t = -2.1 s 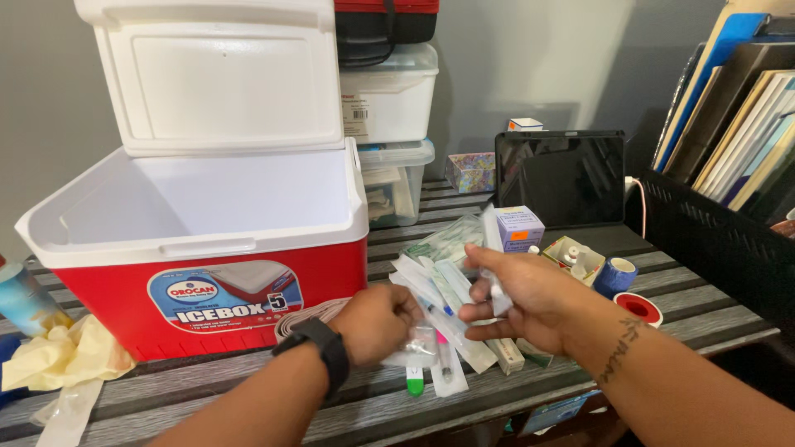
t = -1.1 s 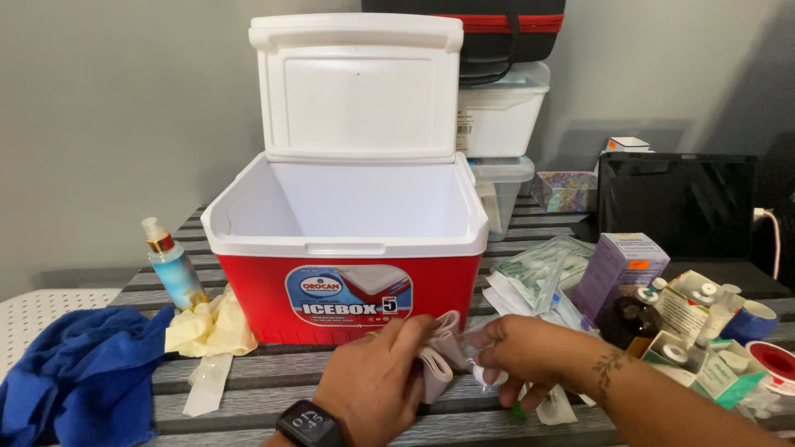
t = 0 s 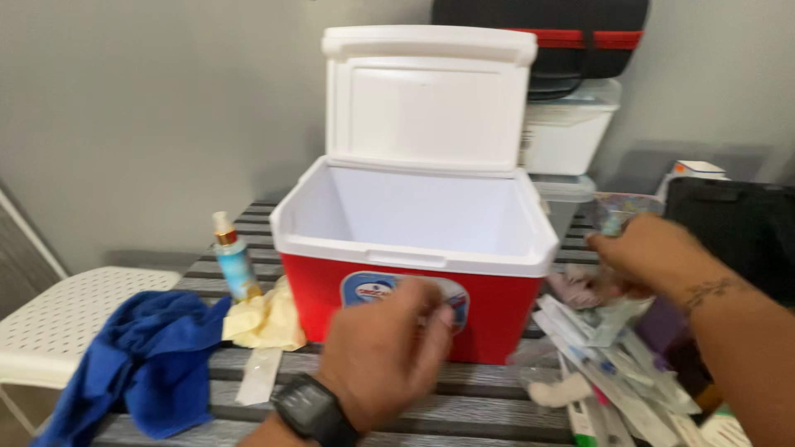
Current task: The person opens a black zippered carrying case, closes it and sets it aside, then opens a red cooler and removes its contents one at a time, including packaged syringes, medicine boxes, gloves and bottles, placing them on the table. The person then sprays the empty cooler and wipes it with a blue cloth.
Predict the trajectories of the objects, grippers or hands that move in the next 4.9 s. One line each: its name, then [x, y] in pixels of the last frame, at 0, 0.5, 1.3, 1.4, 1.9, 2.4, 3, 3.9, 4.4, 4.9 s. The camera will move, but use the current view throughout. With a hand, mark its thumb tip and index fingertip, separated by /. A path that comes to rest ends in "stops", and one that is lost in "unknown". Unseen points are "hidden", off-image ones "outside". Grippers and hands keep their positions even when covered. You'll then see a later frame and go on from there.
beige elastic bandage: [581, 284] [601, 279] stops
pale yellow latex gloves: [266, 319] [266, 319] [289, 302] [288, 308] [287, 325] [357, 396] [545, 433] [558, 259] [568, 275] [582, 297]
long white empty wrapper: [260, 375] [260, 375] [260, 375] [246, 383] [262, 365] [392, 433] outside [728, 371] [625, 327] outside
left hand: [444, 315]/[435, 296] [262, 277]/[255, 270] [289, 355]/[295, 322] [280, 337]/[293, 318] [286, 317]/[307, 312] [391, 341]/[409, 365] [554, 402]/[572, 394] [672, 278]/[632, 300] [601, 257]/[613, 250] [574, 409]/[565, 379]
right hand: [591, 240]/[620, 266] [521, 130]/[516, 128] [421, 148]/[401, 154] [385, 168]/[372, 174] [282, 341]/[297, 373] [422, 430]/[401, 420] outside [708, 385]/[687, 384] [620, 311]/[595, 353] [555, 305]/[508, 337]

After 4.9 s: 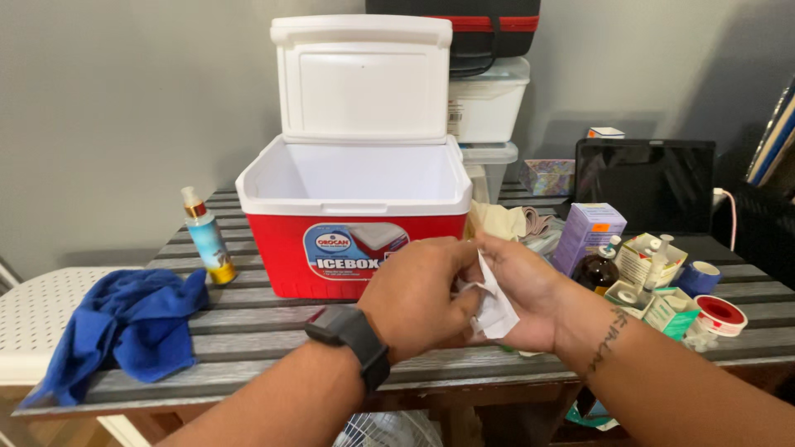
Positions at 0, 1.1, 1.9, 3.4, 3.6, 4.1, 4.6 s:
long white empty wrapper: [489, 298] [219, 192] [227, 207] stops
blue cloth: [130, 327] [130, 327] [130, 327] [149, 300] [177, 291] stops
blue and yellow spray bottle: [207, 240] [207, 240] [207, 240] [207, 240] [207, 240] [173, 162] [305, 91]
left hand: [475, 295]/[470, 277] [237, 208]/[238, 212] [220, 230]/[207, 238] [153, 285]/[120, 282] [190, 256]/[156, 243] [183, 146]/[129, 104] [335, 75]/[326, 9]
right hand: [470, 232]/[436, 262] [337, 119]/[337, 130] [346, 134]/[351, 143] [444, 109]/[445, 100] [450, 117]/[452, 108] [483, 141]/[488, 136] [462, 167]/[465, 149]

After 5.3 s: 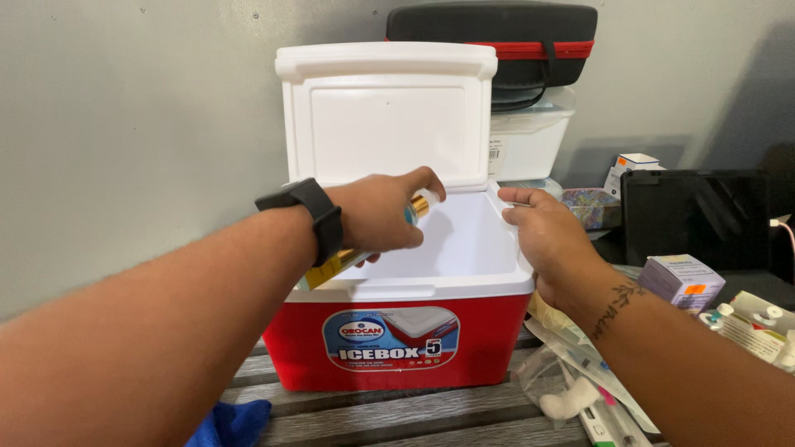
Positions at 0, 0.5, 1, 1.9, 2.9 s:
blue cloth: [232, 425] [232, 425] [232, 425] [232, 425] [199, 443]
blue and yellow spray bottle: [369, 242] [282, 227] [350, 232] [157, 258] [179, 297]
left hand: [415, 244]/[435, 199] [327, 224]/[346, 181] [402, 218]/[405, 168] [186, 227]/[162, 207] [220, 425]/[204, 385]
right hand: [507, 212]/[500, 197] [508, 211]/[497, 196] [510, 210]/[499, 197] [467, 188]/[475, 158] [457, 194]/[465, 181]

